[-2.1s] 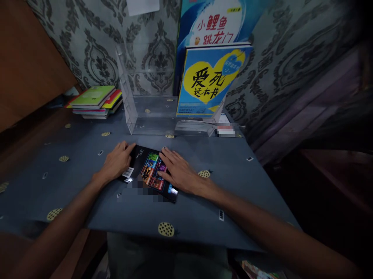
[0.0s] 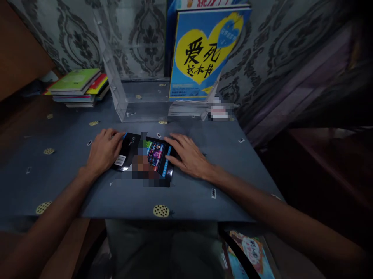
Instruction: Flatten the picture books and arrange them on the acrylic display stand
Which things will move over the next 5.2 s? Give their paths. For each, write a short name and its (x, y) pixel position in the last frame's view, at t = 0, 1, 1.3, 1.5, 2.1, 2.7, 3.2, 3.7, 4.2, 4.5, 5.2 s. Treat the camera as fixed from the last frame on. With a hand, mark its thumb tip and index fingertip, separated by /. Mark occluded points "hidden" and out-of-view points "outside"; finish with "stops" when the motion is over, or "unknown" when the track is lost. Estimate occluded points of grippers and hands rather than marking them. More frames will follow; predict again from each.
blue Earth picture book: (143, 159) (144, 157) (145, 150) (159, 147) (172, 154) (172, 159) stops
left hand: (122, 139)/(127, 134) (146, 182)/(153, 159) (143, 164)/(143, 163) (138, 141)/(129, 156) (152, 142)/(147, 152) (147, 148)/(150, 142) (150, 149)/(151, 146) (169, 142)/(170, 141) (177, 137)/(180, 137) stops
right hand: (164, 157)/(162, 138) (171, 151)/(165, 144) (172, 148)/(167, 148) (177, 151)/(174, 151) (185, 134)/(191, 144) (144, 150)/(139, 135) (161, 146)/(158, 132) (186, 134)/(175, 127) (193, 152)/(183, 144) (206, 185)/(192, 179) (177, 223)/(164, 199)

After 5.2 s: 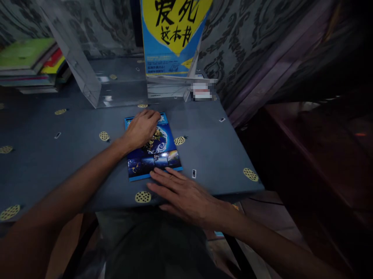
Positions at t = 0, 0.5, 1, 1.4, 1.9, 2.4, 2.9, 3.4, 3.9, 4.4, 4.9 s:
blue Earth picture book: (152, 145) (151, 147) (133, 145) (129, 141) (131, 140) (131, 140) (130, 141) (137, 140) (131, 135) (136, 130) (137, 130)
left hand: (156, 121)/(161, 122) (153, 121)/(154, 121) (146, 121)/(153, 120) (161, 131)/(153, 123) (161, 127)/(155, 126) (161, 125)/(155, 127) (162, 126)/(156, 126) (144, 147)/(150, 133) (134, 163)/(142, 142) (141, 161)/(144, 150) (140, 158)/(145, 151)
right hand: (159, 206)/(145, 186) (173, 166)/(164, 153) (159, 163)/(147, 158) (175, 106)/(168, 104) (173, 105)/(166, 105) (175, 105)/(167, 106) (177, 104)/(169, 102) (166, 121)/(162, 123) (156, 120)/(152, 117) (155, 133)/(145, 132) (154, 137)/(143, 142)

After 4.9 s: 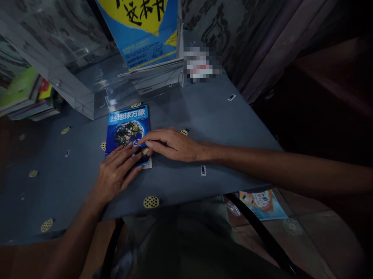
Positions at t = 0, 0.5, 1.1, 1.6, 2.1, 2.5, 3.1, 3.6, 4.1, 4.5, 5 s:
blue Earth picture book: (129, 137) (128, 138) (126, 141) (129, 142) (124, 142) (131, 145) (163, 131) (169, 107) (161, 84) (155, 63) (140, 33)
left hand: (140, 165)/(144, 155) (139, 168)/(145, 156) (130, 158)/(137, 155) (119, 140)/(116, 129) (109, 133)/(106, 126) (117, 139)/(114, 131) (143, 122)/(142, 115) (144, 102)/(138, 95) (138, 80)/(132, 73) (129, 55)/(124, 51) (113, 35)/(107, 22)
right hand: (146, 142)/(137, 148) (143, 158)/(141, 165) (140, 142)/(135, 137) (138, 160)/(135, 128) (149, 182)/(133, 139) (153, 128)/(151, 125) (171, 101)/(188, 103) (182, 74)/(181, 60) (178, 47)/(179, 36) (171, 15)/(175, 10) outside

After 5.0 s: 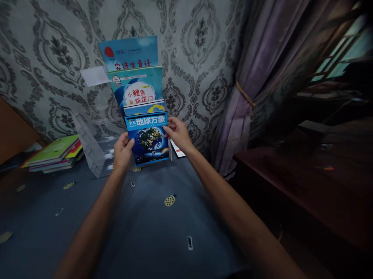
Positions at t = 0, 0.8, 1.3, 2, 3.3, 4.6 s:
left hand: (136, 139)/(134, 132) (134, 139)/(134, 133) (135, 145)/(134, 145) (137, 147)/(136, 144) (135, 148)/(135, 146) (135, 148)/(135, 148)
right hand: (163, 127)/(163, 123) (164, 127)/(162, 124) (166, 133)/(165, 133) stops

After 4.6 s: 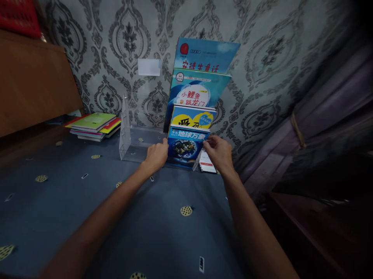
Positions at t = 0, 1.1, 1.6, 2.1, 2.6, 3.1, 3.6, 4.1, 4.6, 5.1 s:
light green book: (94, 121) (94, 121) (94, 121) (94, 119) (94, 120) (94, 120) (96, 120) (95, 124) (92, 134) (92, 146)
left hand: (167, 146)/(165, 144) (143, 118)/(144, 118) (103, 122)/(106, 120) (104, 130)/(95, 121) (98, 130)/(96, 128) (93, 129)/(94, 130) (95, 128)/(96, 130) (91, 133)/(98, 126) (90, 145)/(97, 137) (92, 161)/(99, 151)
right hand: (204, 142)/(202, 139) (190, 139)/(194, 153) (138, 190)/(146, 201) stops

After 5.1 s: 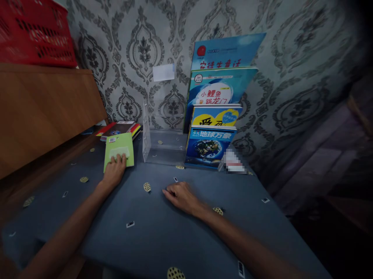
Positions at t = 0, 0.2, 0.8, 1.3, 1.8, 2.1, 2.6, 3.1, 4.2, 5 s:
light green book: (119, 151) (120, 158) (124, 169) (126, 174) (164, 196) (164, 196) (167, 196) (164, 196) (164, 195) (164, 198)
left hand: (121, 165)/(125, 155) (120, 170)/(125, 162) (133, 169)/(133, 170) (124, 160)/(121, 159) (146, 185)/(138, 185) (148, 180)/(141, 182) (158, 182)/(161, 180) (154, 178)/(154, 180) (154, 178)/(153, 180) (155, 180)/(160, 177)
right hand: (164, 191)/(175, 200) (164, 192)/(175, 200) (163, 191)/(174, 200) (164, 189)/(173, 198) (175, 175)/(173, 178) (169, 183)/(166, 180) (172, 188)/(166, 182) (183, 188)/(176, 182) (183, 188)/(178, 183) (184, 187)/(179, 186)

